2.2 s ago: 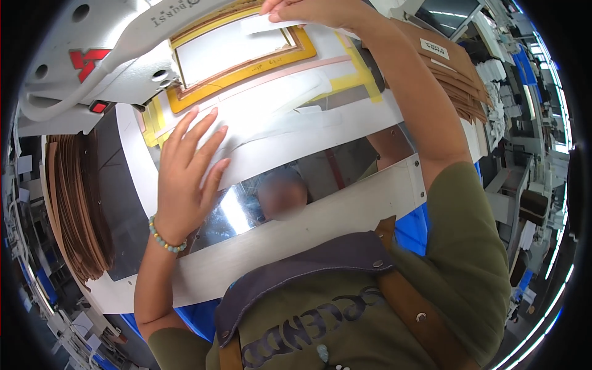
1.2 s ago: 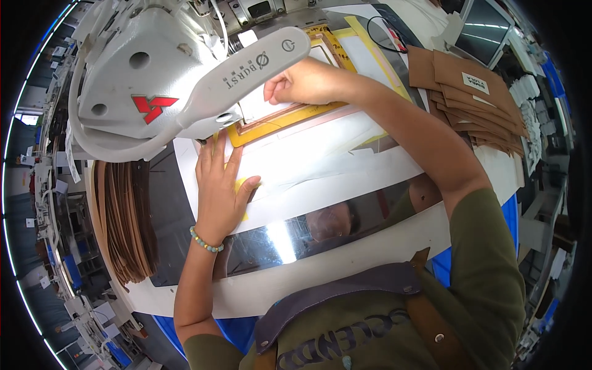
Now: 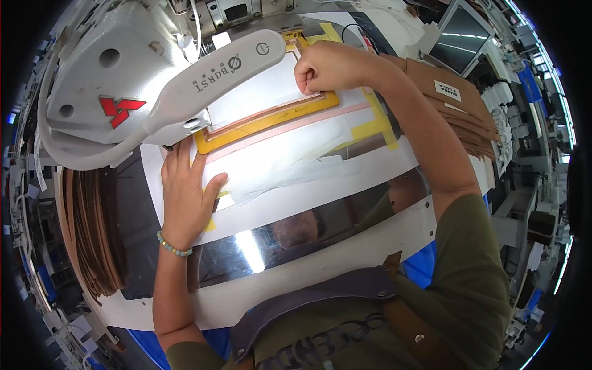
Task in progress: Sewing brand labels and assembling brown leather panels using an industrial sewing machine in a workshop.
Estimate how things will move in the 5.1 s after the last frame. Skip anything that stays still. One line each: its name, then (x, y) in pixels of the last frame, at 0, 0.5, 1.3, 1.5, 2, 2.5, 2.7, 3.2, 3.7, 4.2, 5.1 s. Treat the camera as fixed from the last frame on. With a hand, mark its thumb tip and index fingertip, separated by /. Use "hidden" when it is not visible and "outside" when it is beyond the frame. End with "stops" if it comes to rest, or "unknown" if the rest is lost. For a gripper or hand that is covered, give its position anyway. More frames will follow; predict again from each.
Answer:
large brown leather panel: hidden hidden hidden hidden hidden (63, 228) (70, 209) (76, 199) (64, 197) (91, 202) (134, 193)
left hand: (225, 176)/(205, 142) (226, 174)/(204, 140) (227, 172)/(204, 140) (229, 171)/(206, 142) (230, 170)/(207, 137) (81, 189)/(75, 182) (65, 205)/(58, 199) (60, 199)/(66, 196) (52, 196)/(56, 193) (129, 204)/(125, 194) (130, 267)/(123, 254)
right hand: (312, 89)/(310, 91) (314, 90)/(313, 91) (300, 70)/(297, 77) (309, 82)/(310, 88) (225, 113)/(213, 115) (311, 161)/(287, 146) (306, 187)/(282, 172) (306, 156)/(291, 147) (304, 158)/(294, 150) (291, 182)/(285, 175) (214, 182)/(216, 185)

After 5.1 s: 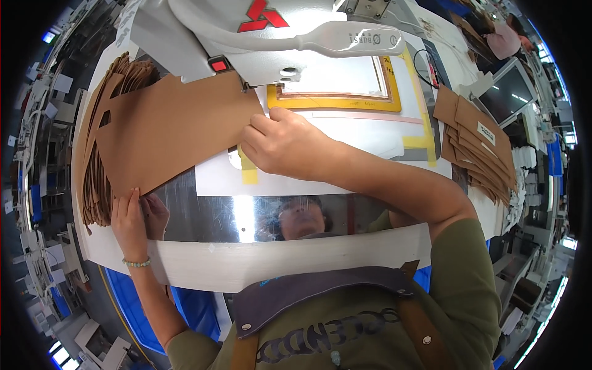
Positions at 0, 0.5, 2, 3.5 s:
large brown leather panel: (174, 128) (236, 102) (191, 121) (342, 77)
left hand: (136, 203)/(134, 188) (176, 141)/(184, 121) (131, 195)/(131, 186) (231, 137)/(242, 106)
right hand: (265, 142)/(267, 145) (361, 132)/(361, 128) (280, 140)/(282, 141) (408, 137)/(415, 113)

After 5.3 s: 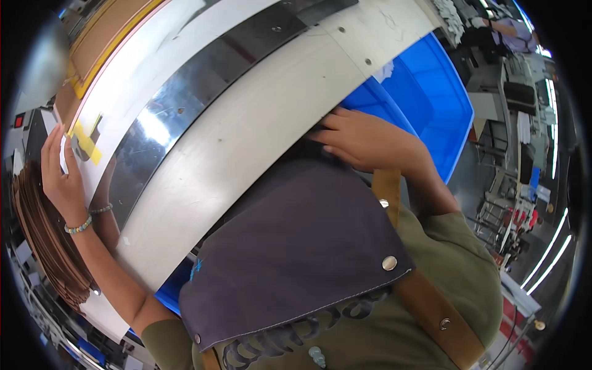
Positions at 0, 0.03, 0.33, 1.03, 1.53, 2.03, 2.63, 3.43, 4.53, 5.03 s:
left hand: (63, 142)/(62, 127) (64, 142)/(62, 126) (64, 142)/(63, 125) (67, 140)/(66, 127) (69, 139)/(68, 126) (70, 140)/(68, 124) (69, 141)/(68, 128) (73, 146)/(70, 131) (65, 134)/(63, 125) (75, 103)/(74, 92)
right hand: (326, 151)/(311, 139) (323, 153)/(308, 139) (305, 152)/(290, 138) (293, 142)/(280, 140) (278, 141)/(269, 126) (280, 141)/(272, 126) (291, 142)/(286, 135) (344, 132)/(329, 127) unknown

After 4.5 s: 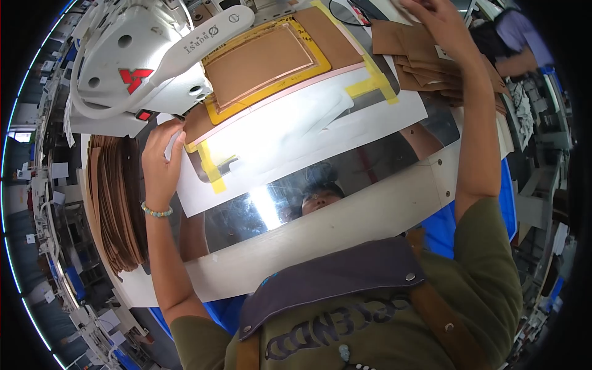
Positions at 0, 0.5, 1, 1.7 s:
left hand: (181, 138)/(180, 128) (196, 112)/(196, 99) (205, 102)/(213, 79) (206, 103)/(203, 73)
right hand: (405, 8)/(406, 8) (249, 63)/(249, 64) (245, 69)/(244, 71) (251, 69)/(247, 70)

